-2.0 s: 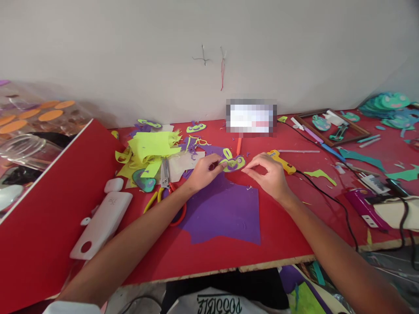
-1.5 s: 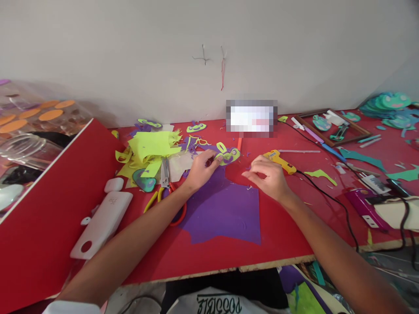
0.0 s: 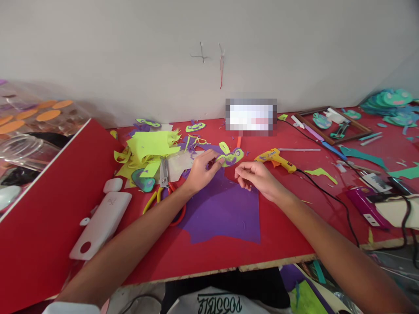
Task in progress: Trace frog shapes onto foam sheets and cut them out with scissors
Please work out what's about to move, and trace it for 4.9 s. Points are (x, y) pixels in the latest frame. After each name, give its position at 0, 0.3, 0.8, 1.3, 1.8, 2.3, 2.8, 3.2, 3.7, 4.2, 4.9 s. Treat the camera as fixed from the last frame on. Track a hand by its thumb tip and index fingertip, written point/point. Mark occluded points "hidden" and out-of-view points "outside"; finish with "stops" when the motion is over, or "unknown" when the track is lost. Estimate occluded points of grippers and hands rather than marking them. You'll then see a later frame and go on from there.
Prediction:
lime green and purple foam frog cutout with loop: (230, 157) (218, 148) (221, 151) (221, 151) (223, 151) (225, 153) (227, 155) stops
left hand: (225, 159)/(217, 166) (215, 149)/(205, 161) (218, 151)/(207, 162) (218, 152)/(207, 162) (218, 153)/(208, 162) (220, 154)/(210, 163) (222, 157)/(212, 166) (223, 157)/(213, 166) (226, 159)/(215, 167) (227, 160)/(216, 168) (223, 158)/(214, 166)
right hand: (234, 169)/(237, 179) (238, 171)/(241, 180) (247, 166)/(246, 177) (241, 163)/(241, 157) (239, 169)/(236, 174) (245, 163)/(248, 175) (242, 163)/(239, 170) (253, 157)/(257, 171) (238, 166)/(238, 173) (252, 158)/(252, 168) (242, 164)/(238, 165)

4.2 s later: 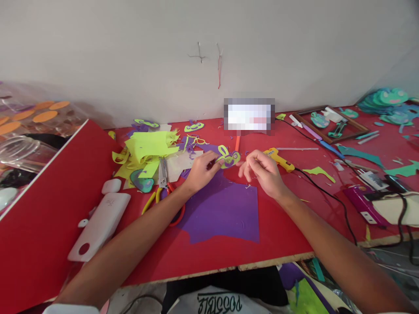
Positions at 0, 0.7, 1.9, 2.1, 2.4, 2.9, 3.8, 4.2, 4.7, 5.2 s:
lime green and purple foam frog cutout with loop: (228, 159) (226, 157) (224, 156) (224, 156) (224, 156) (225, 156) (232, 164) (234, 168) stops
left hand: (226, 160)/(215, 168) (222, 157)/(213, 166) (220, 157)/(210, 165) (220, 157)/(211, 166) (220, 157)/(210, 165) (220, 157)/(210, 165) (227, 162)/(219, 170) (230, 167)/(224, 173) stops
right hand: (251, 158)/(250, 168) (241, 163)/(237, 165) (245, 160)/(248, 162) (242, 163)/(246, 165) (244, 162)/(247, 159) (251, 162)/(252, 164) (238, 163)/(241, 165) (236, 166)/(239, 167) (240, 162)/(240, 167) (251, 153)/(247, 158)

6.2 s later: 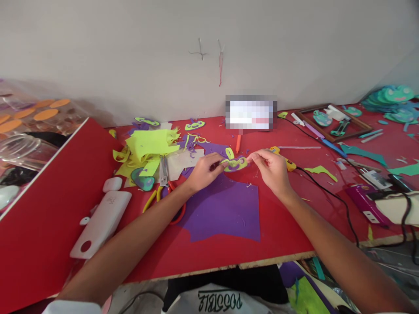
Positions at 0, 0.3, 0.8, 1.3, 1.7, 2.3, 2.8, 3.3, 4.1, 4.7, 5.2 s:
lime green and purple foam frog cutout with loop: (234, 163) (229, 157) (220, 150) (233, 161) (236, 167) (236, 167) (236, 166) (235, 165) (235, 165) (235, 164) (232, 160)
left hand: (228, 162)/(220, 170) (224, 157)/(215, 166) (215, 151)/(207, 161) (228, 161)/(221, 168) (231, 166)/(227, 171) (230, 165)/(227, 171) (231, 166)/(225, 172) (230, 165)/(221, 172) (230, 164)/(224, 170) (230, 164)/(223, 171) (228, 160)/(218, 169)
right hand: (252, 154)/(248, 162) (243, 161)/(253, 168) (241, 169)/(240, 171) (244, 159)/(246, 153) (237, 166)/(243, 166) (240, 163)/(243, 168) (244, 160)/(243, 166) (250, 155)/(249, 157) (247, 159)/(246, 161) (249, 156)/(246, 161) (245, 159)/(247, 163)

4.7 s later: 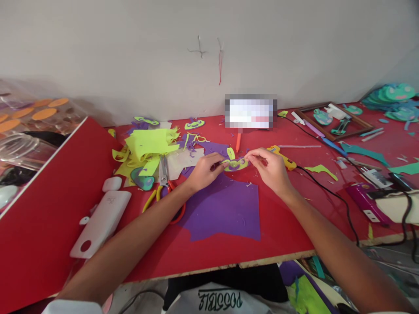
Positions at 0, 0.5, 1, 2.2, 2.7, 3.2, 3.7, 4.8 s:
lime green and purple foam frog cutout with loop: (235, 163) (231, 160) (228, 154) stops
left hand: (230, 163)/(222, 170) (228, 160)/(218, 168) (223, 154)/(214, 164) stops
right hand: (249, 155)/(246, 160) (245, 158)/(247, 162) (237, 165)/(240, 168) (236, 167)/(233, 172) (239, 169)/(233, 174) (248, 164)/(237, 165) (239, 163)/(241, 167) (238, 165)/(251, 169)

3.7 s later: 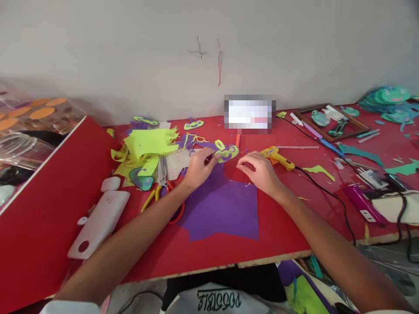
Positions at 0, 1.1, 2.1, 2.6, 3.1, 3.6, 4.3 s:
right hand: (237, 164)/(240, 168) (237, 165)/(250, 169) (240, 161)/(240, 163) (245, 158)/(241, 159) (245, 159)/(240, 160) (243, 163)/(240, 161) (239, 165)/(235, 166)

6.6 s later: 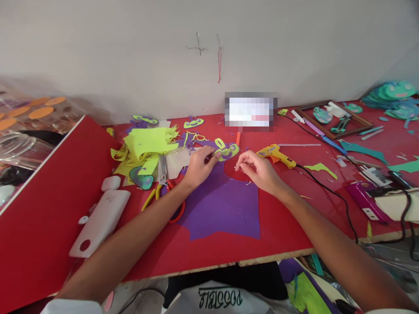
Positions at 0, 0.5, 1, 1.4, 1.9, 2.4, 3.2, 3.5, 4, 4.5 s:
right hand: (242, 165)/(241, 166) (244, 165)/(243, 167) (244, 165)/(244, 165) (243, 164)/(246, 163) (241, 163)/(236, 160) (244, 161)/(235, 161) (246, 159)/(241, 163) (243, 161)/(238, 162) (242, 161)/(244, 155) (244, 162)/(250, 157)

